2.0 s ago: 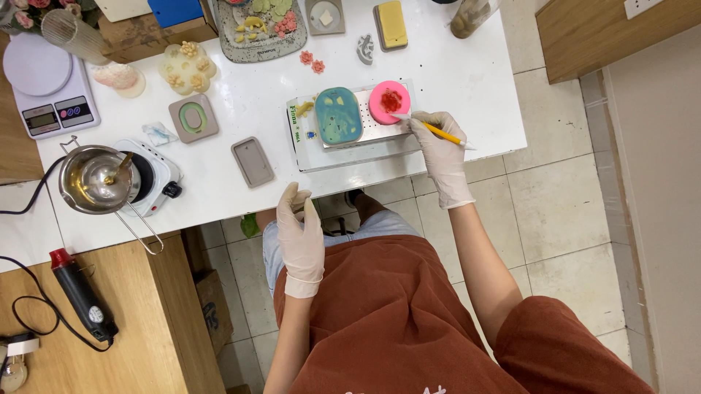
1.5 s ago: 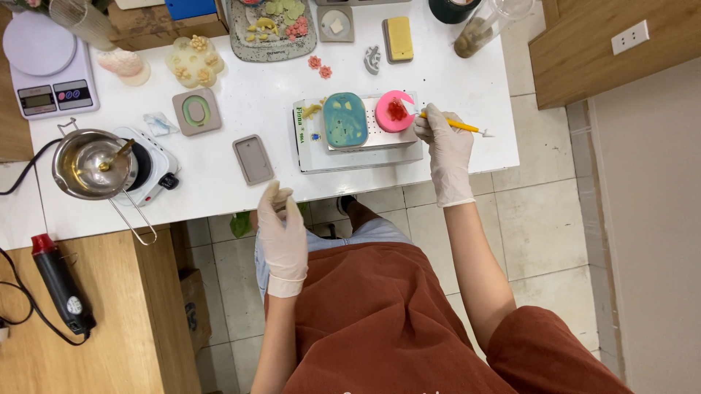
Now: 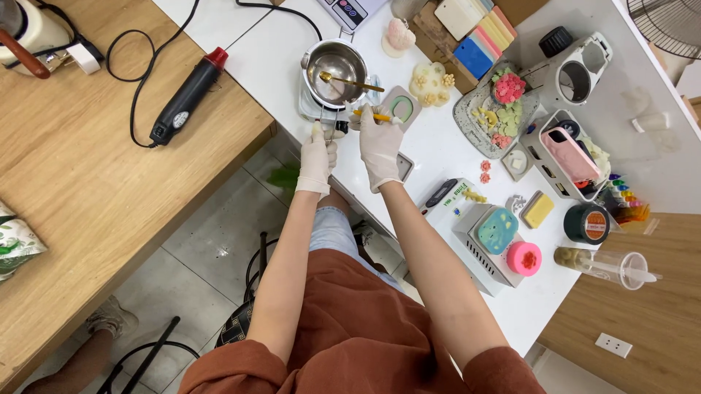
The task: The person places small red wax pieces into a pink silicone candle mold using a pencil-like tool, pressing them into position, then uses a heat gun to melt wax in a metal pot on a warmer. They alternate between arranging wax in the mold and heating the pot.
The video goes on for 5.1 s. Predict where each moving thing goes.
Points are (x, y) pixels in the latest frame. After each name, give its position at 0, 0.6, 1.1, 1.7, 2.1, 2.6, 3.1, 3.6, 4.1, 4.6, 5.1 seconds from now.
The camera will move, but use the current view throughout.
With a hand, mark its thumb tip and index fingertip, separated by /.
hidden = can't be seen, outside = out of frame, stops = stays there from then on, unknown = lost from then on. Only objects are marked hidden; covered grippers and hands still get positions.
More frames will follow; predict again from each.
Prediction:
yellow-handled sculpting tool: (373, 116) (367, 115) (346, 139) (349, 147) (374, 145) (435, 191) (600, 322) (595, 257) (600, 228) stops
steel melting pot with wire handle: (335, 73) (335, 75) (334, 74) (336, 75) (340, 74) (346, 68) (375, 74) stops
left hand: (316, 122)/(340, 136) (319, 123)/(344, 135) (319, 123)/(339, 135) (322, 124)/(337, 139) (325, 122)/(348, 135) (327, 124)/(323, 130) (375, 172)/(365, 158) (468, 232)/(462, 214) (467, 237)/(463, 217) stops
right hand: (365, 105)/(361, 110) (357, 112)/(359, 103) (354, 144)/(340, 118) (352, 151)/(338, 133) (368, 145)/(366, 128) (423, 185)/(425, 177) (596, 310)/(588, 301) (594, 250)/(582, 242) (592, 230)/(572, 233) stops

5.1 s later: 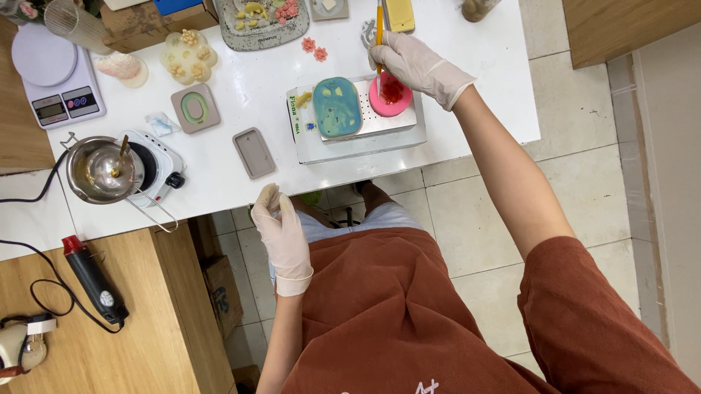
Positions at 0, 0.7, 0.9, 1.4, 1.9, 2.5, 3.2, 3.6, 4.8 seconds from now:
yellow-handled sculpting tool: (379, 35) (380, 37) (382, 38) (385, 28) (376, 47) (390, 28) (395, 32) (409, 27) (430, 38)
right hand: (377, 52)/(381, 65) (379, 51)/(381, 65) (379, 51)/(383, 64) (382, 45)/(381, 60) (372, 61)/(377, 71) (381, 40)/(383, 56) (388, 43)/(390, 59) (399, 34)/(395, 46) (420, 38)/(415, 51)

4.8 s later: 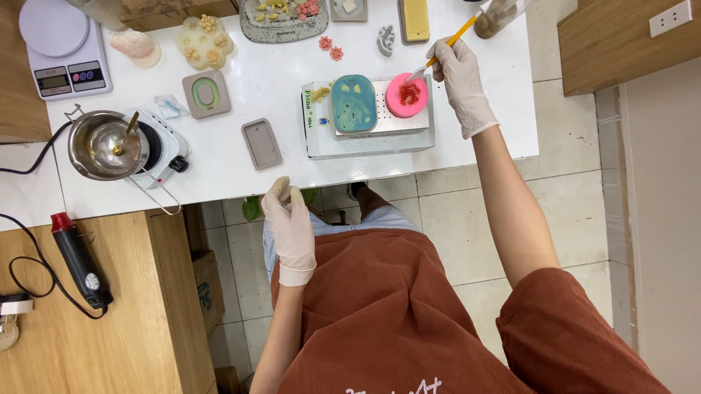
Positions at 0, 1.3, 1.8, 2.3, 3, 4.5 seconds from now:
yellow-handled sculpting tool: (448, 45) (470, 87) (468, 108) (459, 109) (164, 162) (140, 175)
left hand: (295, 191)/(285, 180) (298, 192)/(287, 180) (297, 192)/(288, 180) (279, 192)/(269, 181) (146, 187)/(179, 173) (158, 177)/(185, 172)
right hand: (439, 43)/(432, 55) (453, 76)/(456, 81) (448, 92)/(455, 100) (442, 92)/(443, 97) (158, 163)/(162, 160) (135, 186)/(127, 177)

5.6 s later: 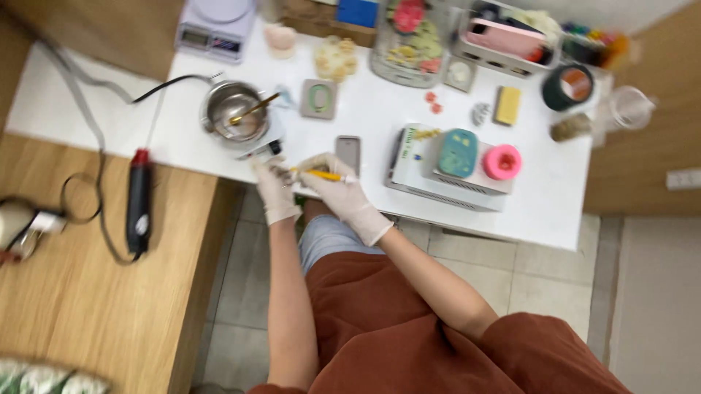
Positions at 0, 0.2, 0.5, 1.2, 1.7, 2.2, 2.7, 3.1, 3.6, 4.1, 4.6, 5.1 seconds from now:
yellow-handled sculpting tool: (318, 174) (417, 209) (557, 223) (555, 154) (556, 156) (555, 146) (553, 144) (553, 144) (556, 136) (551, 129) (551, 126) (548, 120)
left hand: (250, 160)/(280, 162) (237, 170)/(258, 168) (219, 214)/(215, 218) (331, 194)/(321, 187) stops
right hand: (304, 177)/(303, 170) (399, 207)/(399, 204) (543, 214)/(542, 206) (550, 144)/(542, 145) (549, 147)/(542, 148) (548, 138)/(540, 140) (542, 137)/(533, 139) (542, 138)/(533, 140) (543, 133)/(533, 136) (541, 128)/(531, 132) (543, 124)/(533, 130) (537, 119)/(528, 124)

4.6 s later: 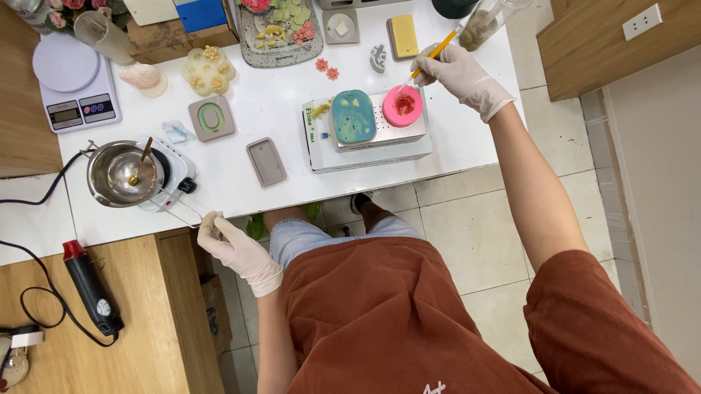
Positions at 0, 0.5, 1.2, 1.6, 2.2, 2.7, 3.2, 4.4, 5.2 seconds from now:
yellow-handled sculpting tool: (430, 57) (427, 51) (437, 52) (431, 58) (443, 72) (448, 90) (447, 97) (401, 99) (145, 214)
left hand: (218, 221)/(214, 216) (221, 219)/(216, 214) (220, 220)/(218, 216) (221, 220)/(218, 215) (225, 220)/(221, 215) (227, 219)/(227, 215) (228, 220)/(226, 214) (164, 236)/(147, 249) (183, 204)/(186, 187)
right hand: (420, 59)/(416, 67) (414, 55)/(412, 62) (425, 53)/(421, 61) (418, 58)/(415, 68) (432, 69)/(427, 74) (435, 85)/(439, 90) (435, 89)/(438, 94) (392, 88)/(389, 95) (140, 221)/(135, 213)

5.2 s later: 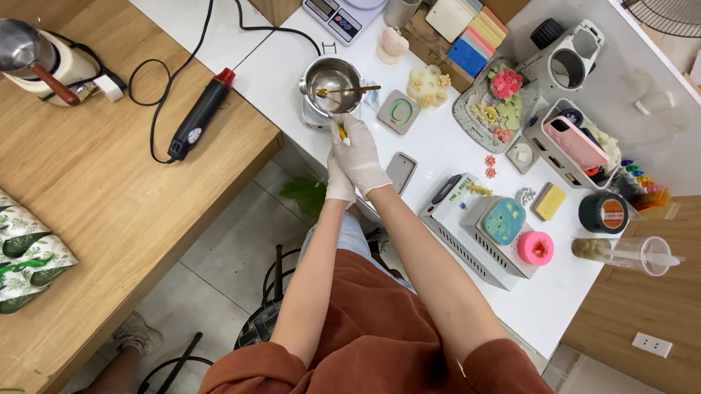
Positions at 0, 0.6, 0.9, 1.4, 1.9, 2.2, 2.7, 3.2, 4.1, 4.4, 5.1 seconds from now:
yellow-handled sculpting tool: (341, 128) (352, 113) (356, 117) (467, 198) (620, 267) (618, 263) (618, 270) (602, 288) (579, 291) (581, 292) (432, 159)
steel melting pot with wire handle: (333, 85) (325, 81) (328, 78) (342, 75) (355, 93) stops
left hand: (335, 137)/(345, 128) (332, 134)/(345, 131) (335, 132)/(344, 126) (332, 127)/(355, 133) (294, 156)/(288, 150) (356, 162)/(346, 154) (387, 168)/(375, 157) (394, 176)/(383, 166) (414, 190)/(407, 180) (397, 181)/(387, 173) (344, 137)/(366, 143)
right hand: (333, 128)/(335, 120) (340, 104)/(339, 105) (344, 108)/(346, 113) (453, 191)/(452, 191) (615, 259)/(600, 253) (612, 253)/(596, 248) (615, 261)/(598, 257) (598, 276)/(583, 272) (583, 280)/(571, 272) (589, 284)/(574, 276) (449, 155)/(424, 145)

